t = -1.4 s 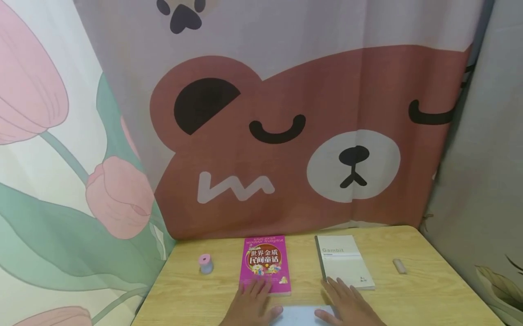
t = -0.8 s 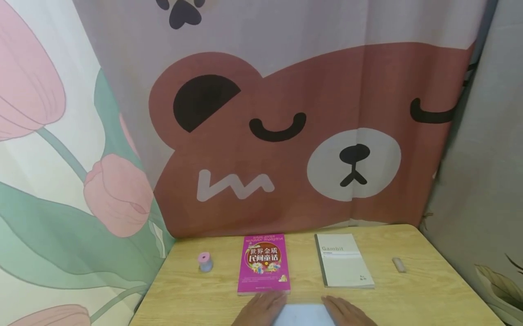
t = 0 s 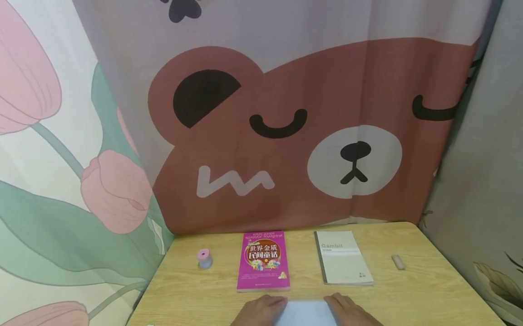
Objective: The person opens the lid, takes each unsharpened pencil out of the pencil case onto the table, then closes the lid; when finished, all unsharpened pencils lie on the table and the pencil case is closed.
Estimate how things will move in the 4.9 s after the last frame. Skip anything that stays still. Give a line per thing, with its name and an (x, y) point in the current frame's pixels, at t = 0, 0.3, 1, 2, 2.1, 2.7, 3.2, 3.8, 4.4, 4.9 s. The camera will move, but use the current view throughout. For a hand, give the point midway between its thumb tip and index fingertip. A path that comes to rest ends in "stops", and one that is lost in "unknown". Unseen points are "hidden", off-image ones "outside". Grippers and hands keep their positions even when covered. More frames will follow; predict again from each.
left hand: (292, 315) (293, 323) (292, 325) (292, 314) (290, 313) (280, 312) (276, 305) stops
right hand: (326, 321) (326, 321) (325, 320) (318, 316) (318, 313) (321, 303) (320, 292) (316, 278) (313, 279) (301, 319)

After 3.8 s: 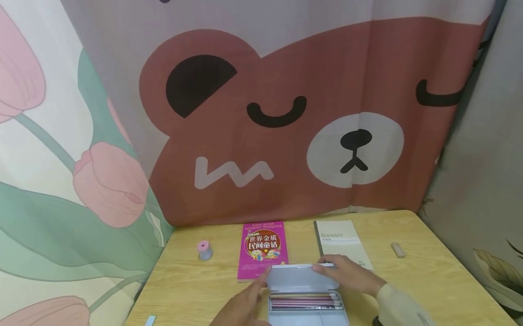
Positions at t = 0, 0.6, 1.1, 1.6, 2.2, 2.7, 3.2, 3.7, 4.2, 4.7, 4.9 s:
red striped pencil: hidden hidden hidden hidden hidden (302, 300) (315, 299) (368, 298) (384, 295) stops
right hand: (316, 269) (313, 270) (302, 308) (302, 309) (306, 311) (306, 310) (326, 307) (372, 303) (382, 300) (380, 297) (373, 295)

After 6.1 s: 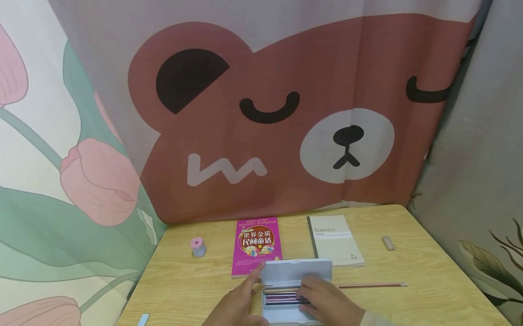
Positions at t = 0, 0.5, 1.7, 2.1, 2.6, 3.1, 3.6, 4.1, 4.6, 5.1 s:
dark blue striped pencil: hidden hidden (335, 299) (375, 295) stops
right hand: (300, 305) (302, 308) (338, 303) (374, 302) (376, 297) (375, 296) (343, 296) (309, 303) (307, 308) (299, 294)

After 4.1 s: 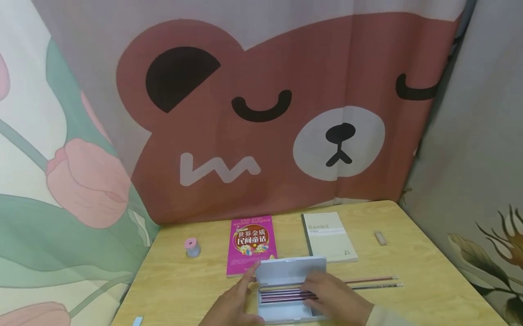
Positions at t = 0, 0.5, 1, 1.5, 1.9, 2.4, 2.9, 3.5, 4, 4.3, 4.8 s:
red striped pencil: hidden hidden hidden hidden hidden hidden hidden (292, 295) (297, 293) (322, 289) (368, 294)
right hand: (304, 300) (302, 305) (294, 291) (293, 293) (296, 302) (299, 303) (297, 303) (296, 303) (304, 297) (327, 294) (368, 299)

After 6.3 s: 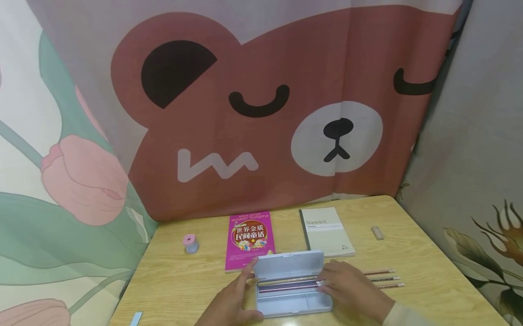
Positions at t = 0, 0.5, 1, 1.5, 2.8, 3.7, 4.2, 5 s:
dark blue striped pencil: hidden hidden hidden hidden hidden (313, 286) (365, 291) (382, 299)
right hand: (320, 289) (300, 299) (298, 300) (298, 298) (295, 297) (317, 290) (366, 297) (382, 304)

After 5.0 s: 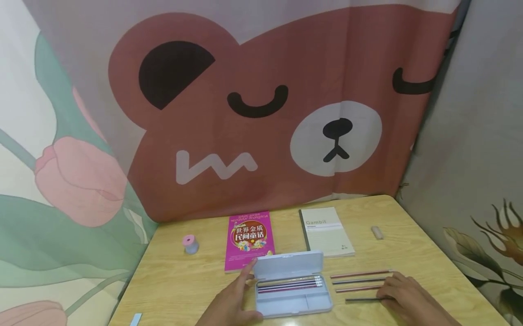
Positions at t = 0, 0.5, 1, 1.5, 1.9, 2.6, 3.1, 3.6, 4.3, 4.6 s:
red striped pencil: hidden hidden hidden hidden hidden (291, 296) (292, 294) (298, 290) (360, 267) hidden
right hand: (382, 304) (372, 301) (374, 299) (330, 289) (298, 296) (296, 299) (298, 298) (302, 292) (362, 270) unknown

